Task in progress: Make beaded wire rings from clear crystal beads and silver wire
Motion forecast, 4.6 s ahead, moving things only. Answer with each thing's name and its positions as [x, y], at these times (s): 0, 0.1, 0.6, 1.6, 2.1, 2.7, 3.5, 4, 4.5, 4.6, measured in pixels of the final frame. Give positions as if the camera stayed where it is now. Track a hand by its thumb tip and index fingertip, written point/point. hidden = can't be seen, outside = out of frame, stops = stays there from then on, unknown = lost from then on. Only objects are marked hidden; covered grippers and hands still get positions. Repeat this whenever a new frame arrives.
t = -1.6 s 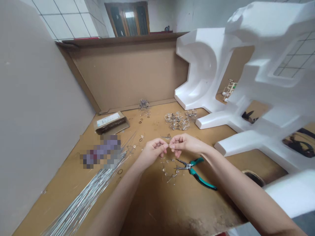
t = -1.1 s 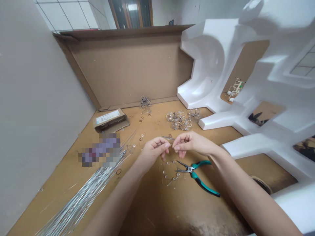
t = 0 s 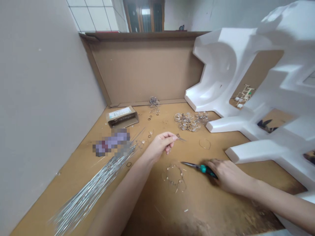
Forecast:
teal-handled needle-nose pliers: [203, 169] [207, 166] [224, 152] [220, 149] [222, 153] [228, 148] [213, 154] [213, 163] [205, 163] [204, 163]
short silver wire piece: [179, 139] [179, 139] [189, 147] [190, 150] [190, 149] [186, 146] [190, 148] [185, 153] [177, 154] [178, 158]
left hand: [177, 138]/[177, 140] [178, 139]/[178, 142] [189, 147]/[185, 149] [190, 148]/[186, 151] [190, 148]/[186, 150] [186, 147]/[180, 154] [189, 148]/[183, 154] [184, 150]/[181, 157] [177, 154]/[174, 160] [178, 157]/[175, 162]
right hand: [214, 173]/[203, 165] [215, 171]/[211, 165] [233, 149]/[223, 143] [233, 145]/[218, 141] [239, 159]/[229, 160] [232, 149]/[223, 138] [225, 149]/[212, 145] [222, 175]/[217, 170] [208, 170]/[205, 158] [206, 170]/[203, 157]

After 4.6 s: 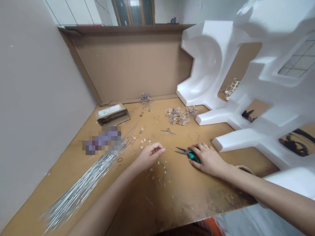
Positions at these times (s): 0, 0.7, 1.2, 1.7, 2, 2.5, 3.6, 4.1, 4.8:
short silver wire piece: [165, 150] [165, 154] [167, 154] [166, 154] [165, 154] [164, 157] hidden hidden hidden
wire ring with clear crystal beads: [159, 174] [159, 174] [159, 174] [165, 164] [165, 164] [165, 169] [163, 174] [165, 168] [167, 169]
left hand: [165, 150]/[162, 155] [164, 154]/[163, 157] [159, 162]/[161, 157] [160, 156]/[159, 160] [159, 155]/[158, 159] [161, 156]/[160, 159] [160, 157]/[160, 160] [158, 156]/[160, 156] [162, 160]/[167, 158]
right hand: [193, 160]/[190, 149] [167, 154]/[166, 157] [170, 154]/[169, 156] [170, 154]/[169, 156] [172, 154]/[168, 154] [169, 158]/[165, 159] [171, 170]/[169, 170] [169, 160]/[170, 164] [172, 161]/[170, 163]

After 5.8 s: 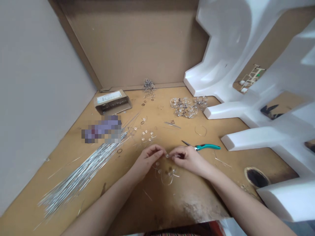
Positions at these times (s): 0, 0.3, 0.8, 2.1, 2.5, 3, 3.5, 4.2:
wire ring with clear crystal beads: [166, 168] [165, 167] [167, 165] [163, 166] [162, 169] [162, 171] [163, 173] [164, 175]
left hand: [163, 152]/[165, 155] [162, 151]/[164, 154] [161, 149]/[165, 153] [159, 148]/[162, 152] [161, 150]/[163, 157] [161, 153]/[164, 163] [160, 151]/[165, 161] [159, 150]/[163, 159]
right hand: [175, 159]/[169, 159] [174, 159]/[168, 160] [173, 157]/[167, 158] [169, 157]/[170, 162] [169, 159]/[171, 164] [170, 160]/[171, 166] [170, 161]/[170, 166] [192, 156]/[190, 146]

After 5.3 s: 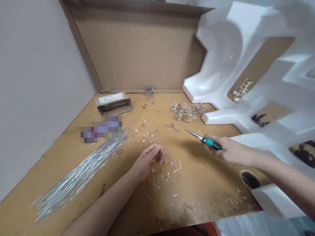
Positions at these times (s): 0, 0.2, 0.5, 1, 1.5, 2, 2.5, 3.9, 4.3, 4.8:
teal-handled needle-nose pliers: [209, 142] [204, 147] [194, 154] [194, 156] [194, 157] [194, 158] [195, 160] [199, 163] stops
wire ring with clear crystal beads: [166, 171] [165, 170] [165, 172] [165, 172] [166, 172] [167, 173] [166, 174] [168, 179] stops
left hand: [160, 148]/[163, 155] [159, 147]/[163, 154] [159, 148]/[163, 156] [161, 149]/[164, 156] [161, 149]/[164, 157] [162, 149]/[164, 157] [161, 149]/[165, 157] [164, 152]/[167, 161] stops

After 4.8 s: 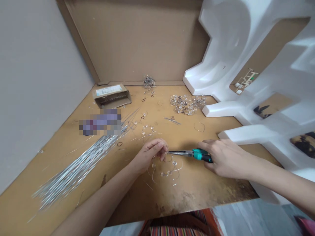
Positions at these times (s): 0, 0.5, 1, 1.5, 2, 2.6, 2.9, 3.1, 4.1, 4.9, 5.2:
teal-handled needle-nose pliers: [197, 154] [198, 154] [198, 155] [199, 155] [198, 156] [199, 155] [196, 149] [176, 144] [192, 146] [196, 157] [188, 159]
wire ring with clear crystal beads: [166, 168] [166, 168] [166, 168] [167, 168] [166, 167] [162, 158] [163, 163] [164, 166] [172, 160] [165, 152] [166, 150]
left hand: [163, 143]/[166, 152] [163, 143]/[166, 152] [163, 143]/[166, 152] [163, 143]/[166, 151] [162, 143]/[165, 151] [162, 140]/[164, 145] [160, 137]/[166, 143] [163, 138]/[170, 148] [172, 150]/[171, 152] [165, 144]/[163, 146] [164, 144]/[163, 145]
right hand: [208, 160]/[205, 157] [208, 159]/[204, 155] [208, 159]/[204, 155] [211, 161]/[206, 161] [211, 163]/[204, 162] [209, 162]/[204, 161] [198, 157]/[192, 154] [174, 153]/[171, 150] [182, 151]/[182, 149] [191, 161]/[190, 154] [189, 163]/[189, 157]

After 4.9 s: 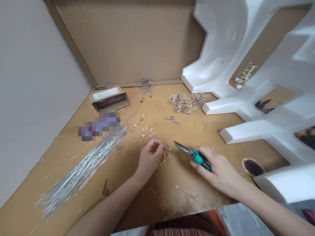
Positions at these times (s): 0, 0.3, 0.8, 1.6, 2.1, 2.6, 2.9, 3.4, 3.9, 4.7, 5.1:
teal-handled needle-nose pliers: [197, 157] [190, 159] [184, 155] [185, 152] [185, 151] [185, 151] [185, 149] [184, 150] [182, 157] [185, 144] [190, 146]
wire ring with clear crystal beads: [165, 154] [166, 152] [162, 150] [163, 152] [164, 153] [165, 154] [166, 155] [167, 155] [162, 148] [169, 153] [171, 150]
left hand: [165, 145]/[163, 148] [163, 146]/[163, 147] [161, 147]/[162, 146] [161, 143]/[161, 146] [160, 142]/[162, 145] [161, 143]/[164, 145] [162, 143]/[164, 145] [163, 143]/[164, 146] [158, 139]/[158, 141] [161, 140]/[167, 142] [163, 141]/[168, 142]
right hand: [193, 162]/[191, 154] [190, 164]/[190, 157] [184, 160]/[188, 157] [187, 156]/[190, 153] [188, 155]/[190, 149] [189, 156]/[189, 146] [190, 153]/[191, 147] [191, 153]/[191, 148] [185, 160]/[185, 154] [183, 146]/[182, 138] [171, 141]/[171, 144]

